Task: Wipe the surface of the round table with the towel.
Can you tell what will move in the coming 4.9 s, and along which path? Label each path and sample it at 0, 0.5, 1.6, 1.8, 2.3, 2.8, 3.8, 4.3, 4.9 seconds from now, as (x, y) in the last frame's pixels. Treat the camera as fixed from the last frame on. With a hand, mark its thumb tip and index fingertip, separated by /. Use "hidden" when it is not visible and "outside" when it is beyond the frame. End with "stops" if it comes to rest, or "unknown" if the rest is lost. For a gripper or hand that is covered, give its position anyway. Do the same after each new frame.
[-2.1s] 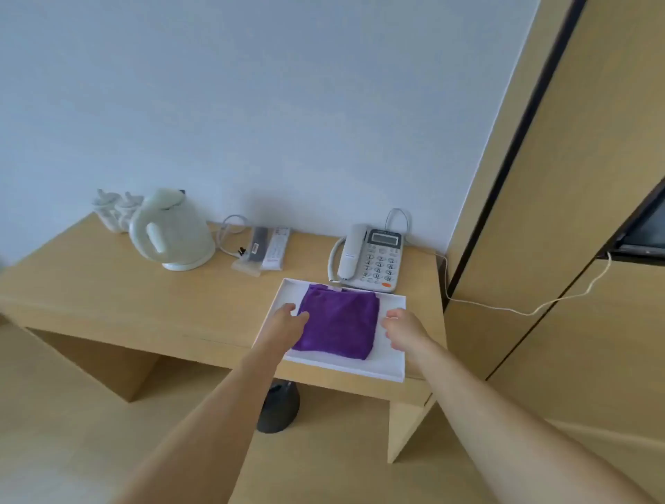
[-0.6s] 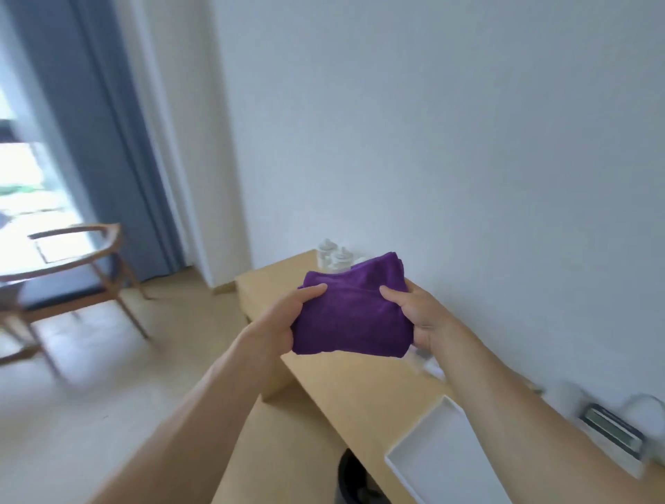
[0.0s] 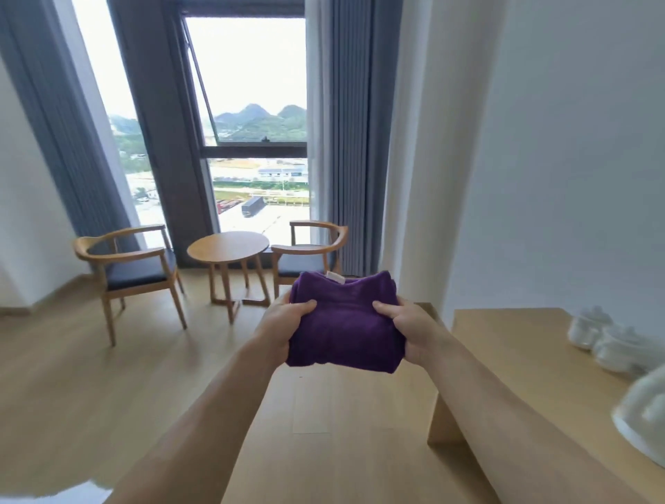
purple towel: (345, 322) (257, 278) (218, 227) (217, 220) (215, 213) (217, 214) (221, 253) (209, 253) (214, 252)
left hand: (318, 305)/(312, 286) (231, 261)/(228, 252) (199, 216)/(199, 212) (199, 209)/(200, 206) (200, 204)/(201, 202) (205, 204)/(205, 201) (223, 247)/(219, 244) (216, 249)/(213, 245) (219, 249)/(219, 246)
right hand: (372, 306)/(367, 295) (273, 260)/(276, 256) (228, 211)/(227, 212) (225, 206)/(227, 208) (220, 201)/(223, 203) (225, 208)/(224, 205) (235, 248)/(237, 244) stops

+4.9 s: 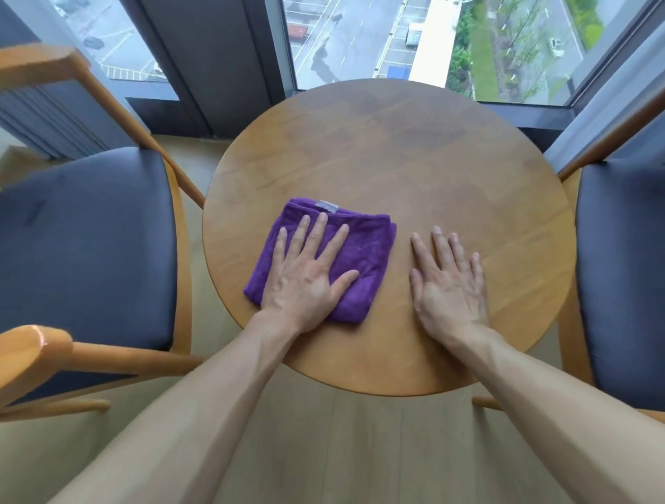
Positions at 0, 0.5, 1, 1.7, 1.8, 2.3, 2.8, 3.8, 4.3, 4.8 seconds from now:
purple towel: (322, 261) (296, 217) (256, 248) (324, 187) (316, 194) (253, 183) (278, 167) (391, 111) (377, 102) (499, 133)
left hand: (352, 270)/(340, 226) (332, 206)/(299, 182) (285, 248)/(268, 211) (354, 183)/(330, 157) (343, 194)/(324, 166) (282, 165)/(247, 154) (296, 174)/(291, 148) (310, 140)/(307, 117) stops
right hand: (415, 268)/(419, 231) (413, 267)/(418, 229) (413, 269)/(419, 229) (422, 227)/(422, 201) (415, 214)/(417, 184) (382, 185)/(387, 153) (382, 185)/(387, 153) (371, 114)/(390, 89) (346, 110)/(352, 86) (458, 139)/(478, 116)

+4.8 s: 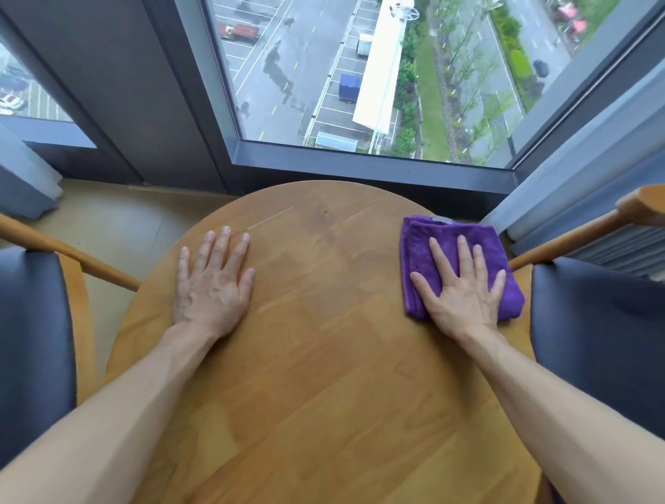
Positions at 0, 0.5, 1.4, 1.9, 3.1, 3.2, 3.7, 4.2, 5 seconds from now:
purple towel: (460, 268) (310, 298) (401, 347) (371, 363) (444, 456) (496, 443) (344, 479) outside outside
left hand: (248, 265)/(241, 232) (232, 252)/(238, 232) (284, 283)/(287, 250) (266, 331)/(266, 290) (273, 402)/(252, 367) (279, 411)/(249, 365) (266, 405)/(253, 364) outside outside
right hand: (417, 272)/(437, 239) (264, 323)/(276, 276) (346, 363)/(373, 314) (325, 369)/(349, 317) (399, 484)/(411, 416) (445, 453)/(464, 394) (313, 472)/(329, 417) (455, 414)/(453, 372) (441, 421)/(451, 370)

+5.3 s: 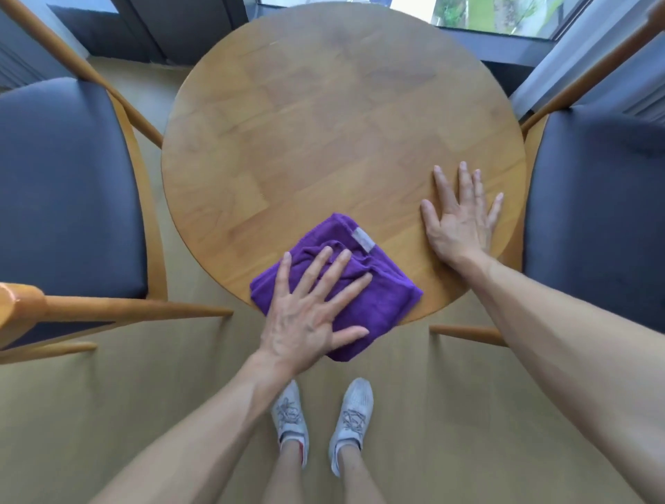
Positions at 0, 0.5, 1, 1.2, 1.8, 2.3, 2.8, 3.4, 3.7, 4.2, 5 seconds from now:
purple towel: (336, 288) (372, 276) (230, 208) (316, 188) (253, 167) (210, 159) (259, 173) (285, 81) (262, 94) (352, 36) (336, 64)
left hand: (363, 324)/(361, 272) (415, 299)/(393, 251) (267, 202)/(236, 173) (357, 195)/(333, 157) (291, 163)/(256, 136) (227, 170)/(208, 133) (283, 196)/(275, 159) (319, 85)/(291, 54) (264, 110)/(265, 78) (380, 42)/(363, 13) (267, 92)/(255, 62)
right hand: (426, 203)/(439, 171) (423, 203)/(441, 169) (422, 201)/(441, 167) (422, 201)/(440, 167) (320, 167)/(323, 128) (301, 175)/(305, 142) (320, 159)/(324, 139) (356, 115)/(359, 99) (378, 107)/(377, 87) (425, 71)/(425, 41) (302, 77)/(304, 40)

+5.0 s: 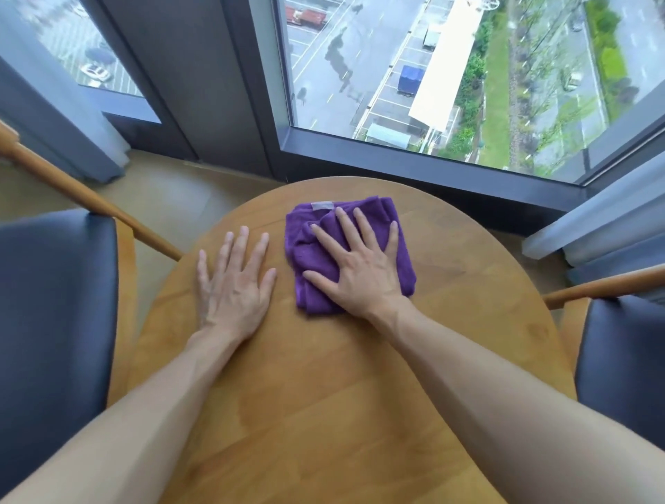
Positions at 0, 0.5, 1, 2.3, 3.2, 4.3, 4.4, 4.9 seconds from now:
purple towel: (349, 255) (443, 250) (306, 322) (405, 333) (462, 269) (433, 398) (475, 409) outside
left hand: (270, 271)/(263, 237) (269, 267)/(261, 234) (255, 250)/(261, 235) (298, 273)/(265, 238) (383, 287)/(368, 255) (362, 314)/(361, 283) (373, 326)/(372, 292) outside/(472, 484)
right hand: (309, 269)/(318, 225) (403, 255)/(424, 216) (258, 355)/(272, 296) (375, 356)/(386, 308) (423, 277)/(443, 233) (394, 410)/(414, 352) (436, 412)/(459, 358) outside/(459, 491)

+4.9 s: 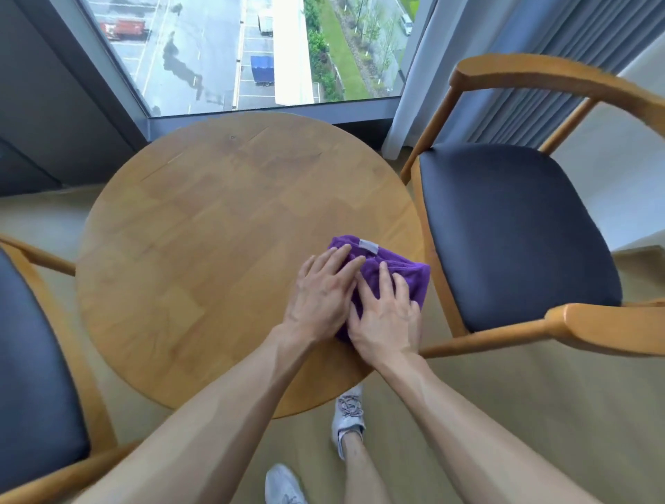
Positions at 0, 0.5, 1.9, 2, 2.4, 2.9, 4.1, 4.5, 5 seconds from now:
purple towel: (376, 286) (335, 309) (164, 371) (160, 365) (133, 325) (117, 286) (250, 134) (244, 134) (308, 136)
left hand: (353, 277)/(361, 255) (381, 318)/(362, 281) (166, 355)/(93, 363) (154, 342)/(85, 359) (118, 302)/(75, 315) (103, 257)/(94, 267) (272, 123)/(267, 99) (185, 131)/(187, 129) (199, 128)/(189, 134)
right hand: (350, 299)/(360, 269) (396, 288)/(384, 266) (228, 316)/(217, 282) (224, 318)/(217, 282) (219, 318)/(221, 284) (185, 247)/(170, 230) (248, 90)/(255, 69) (196, 124)/(213, 117) (279, 111)/(303, 120)

